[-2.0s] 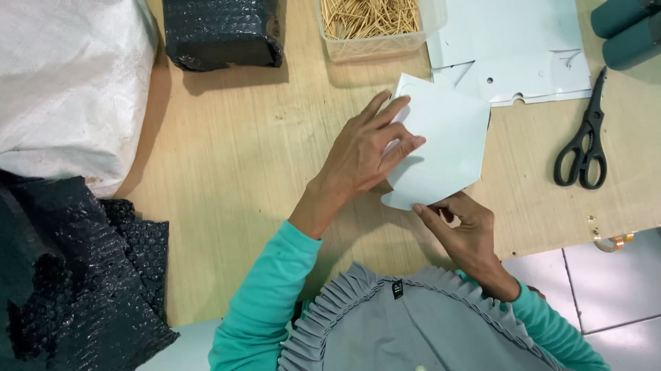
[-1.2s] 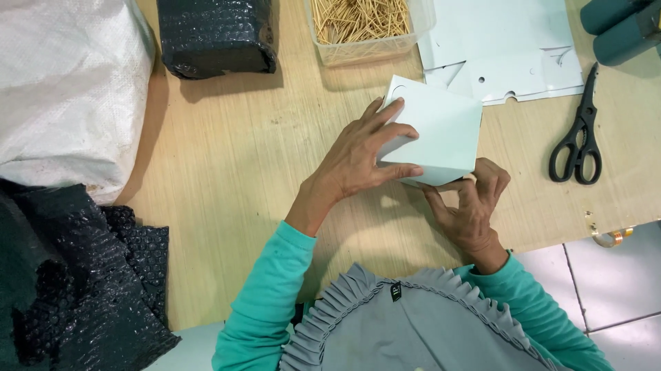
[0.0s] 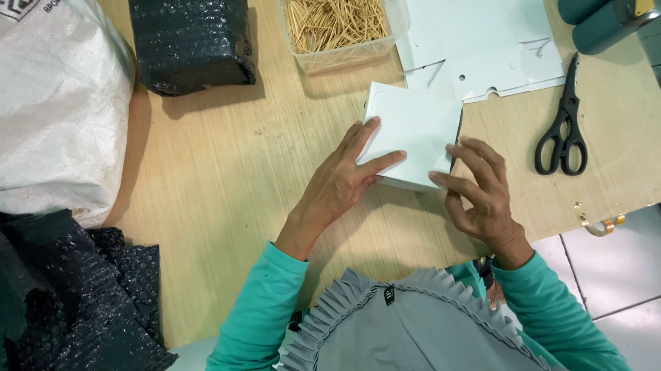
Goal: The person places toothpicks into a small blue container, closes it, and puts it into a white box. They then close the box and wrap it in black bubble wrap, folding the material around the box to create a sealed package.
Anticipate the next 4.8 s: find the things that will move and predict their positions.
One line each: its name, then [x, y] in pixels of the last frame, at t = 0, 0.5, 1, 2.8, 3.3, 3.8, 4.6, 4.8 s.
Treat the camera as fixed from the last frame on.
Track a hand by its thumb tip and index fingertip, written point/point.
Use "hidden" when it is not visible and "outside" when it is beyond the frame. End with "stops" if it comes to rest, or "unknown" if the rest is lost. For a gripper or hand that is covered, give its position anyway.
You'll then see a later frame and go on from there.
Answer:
white cardboard box: [410, 137] [369, 142] [325, 160] [129, 166] stops
black bubble wrap sheet: [57, 297] [57, 297] [57, 297] outside [111, 203] [372, 144] [366, 183] [374, 182]
left hand: [384, 174]/[403, 152] [399, 210]/[366, 148] [346, 215]/[335, 176] outside [211, 333]/[185, 314] outside [373, 245]/[346, 208] [365, 240]/[341, 206]
right hand: [454, 187]/[430, 174] [407, 199]/[399, 177] [386, 184]/[363, 147] outside unknown

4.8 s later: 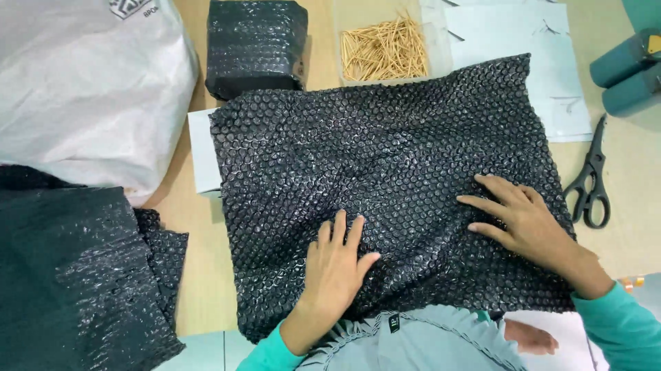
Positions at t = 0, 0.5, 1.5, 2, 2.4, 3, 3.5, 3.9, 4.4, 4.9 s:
white cardboard box: [205, 153] [205, 153] [224, 147] [188, 133] [102, 120] [411, 205] [397, 204] [394, 191] stops
black bubble wrap sheet: [393, 201] [381, 203] [381, 203] [381, 203] [381, 203] [381, 203] [381, 203] [386, 198] [397, 199] [398, 170]
left hand: [377, 255]/[359, 219] [212, 203]/[213, 180] [195, 161]/[197, 164] [152, 167]/[140, 157] [24, 239]/[59, 274] [377, 255]/[363, 209] [377, 257]/[356, 214] [338, 309]/[356, 287] [309, 303]/[337, 287] [333, 228]/[335, 210]
right hand: [473, 230]/[459, 198] [443, 214]/[410, 181] [259, 112]/[255, 93] [213, 99]/[206, 78] unknown

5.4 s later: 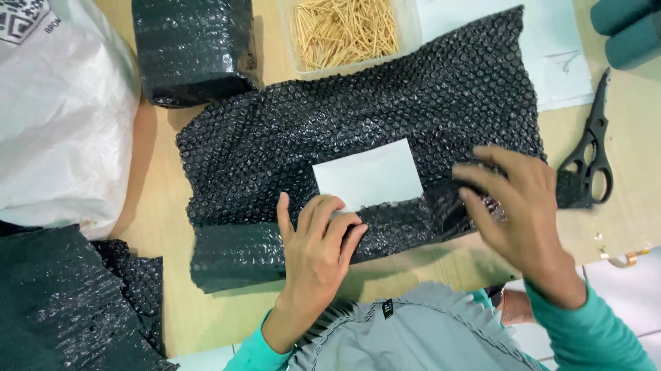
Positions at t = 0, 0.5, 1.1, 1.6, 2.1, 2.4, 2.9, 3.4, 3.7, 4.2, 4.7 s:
black bubble wrap sheet: [372, 160] [370, 153] [379, 155] [379, 195] [373, 198] [380, 196] [387, 198] [383, 193] [375, 198] [376, 198] [369, 201]
left hand: [362, 224]/[353, 225] [340, 160]/[339, 162] [315, 108]/[307, 112] [327, 218]/[338, 223] [343, 223]/[358, 206] [364, 217]/[365, 210] [417, 225]/[396, 176] [432, 219]/[406, 181] [454, 233]/[436, 180] [448, 235]/[442, 175] [457, 228]/[425, 173]
right hand: [460, 195]/[452, 179] [394, 250]/[367, 239] [389, 253]/[368, 236] [391, 248]/[365, 238] [386, 248]/[368, 238] [389, 252]/[375, 237] [466, 258]/[454, 235] [457, 202]/[436, 194] [459, 200]/[444, 192] [517, 160]/[493, 162] [526, 181]/[515, 164]

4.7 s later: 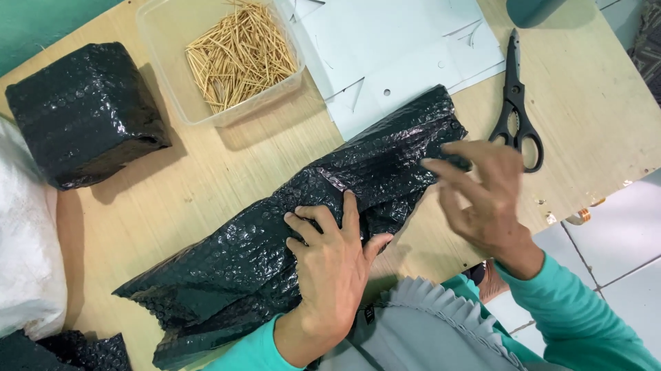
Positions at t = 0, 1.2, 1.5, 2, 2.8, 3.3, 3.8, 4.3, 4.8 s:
black bubble wrap sheet: [305, 227] [300, 235] [300, 230] [293, 235] [293, 246] [298, 245] [294, 247] [283, 258] [245, 287]
left hand: [391, 236]/[345, 189] [388, 233]/[334, 197] [387, 232]/[332, 201] [385, 233]/[334, 203] [385, 235]/[334, 205] [380, 225]/[337, 195] [380, 225]/[333, 195] [369, 231]/[331, 203] [294, 249]/[277, 199]
right hand: [442, 175]/[425, 163] [427, 147]/[454, 138] [433, 160]/[463, 125] [421, 164]/[443, 111] [354, 208]/[346, 171] [374, 211]/[358, 209] [437, 177]/[445, 123] [410, 188]/[415, 184] [283, 244]/[273, 232]

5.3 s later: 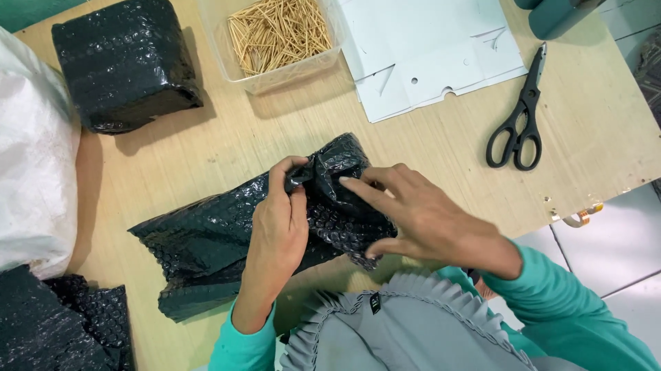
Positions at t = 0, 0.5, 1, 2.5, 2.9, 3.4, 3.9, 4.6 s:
black bubble wrap sheet: [268, 229] [263, 228] [270, 224] [290, 221] [286, 223] [269, 225] [257, 230] [255, 235]
left hand: [291, 188]/[303, 168] [302, 189]/[304, 163] [301, 187]/[301, 166] [343, 218]/[347, 179] [345, 218]/[344, 188] [341, 217]/[308, 180] [280, 212]/[286, 172] [270, 201]/[278, 168]
right hand: [367, 255]/[346, 179] [349, 203]/[341, 202] [382, 206]/[370, 199] [399, 214]/[408, 204] [391, 213]/[421, 172] [379, 219]/[362, 196] [343, 238]/[343, 237] [338, 245]/[336, 240]

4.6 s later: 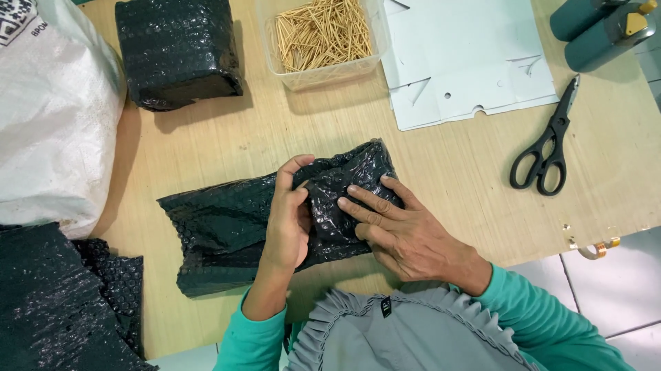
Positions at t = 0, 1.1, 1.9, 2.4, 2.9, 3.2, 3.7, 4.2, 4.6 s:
black bubble wrap sheet: [284, 222] [275, 225] [297, 226] [292, 232] [297, 230] [299, 229] [309, 213] stops
left hand: [302, 192]/[312, 161] [278, 201]/[274, 173] [288, 198]/[276, 195] [266, 209]/[254, 187] [306, 281]/[295, 251] [280, 259]/[287, 252] [277, 220]/[253, 185] [266, 226]/[247, 196] [251, 226]/[235, 216]
right hand: [364, 242]/[361, 237] [346, 228]/[311, 203] [296, 209]/[320, 205] [297, 210]/[315, 205] [299, 210]/[317, 205] [298, 211]/[316, 206] [297, 208]/[318, 204] [304, 207]/[299, 204] [306, 212]/[286, 225]

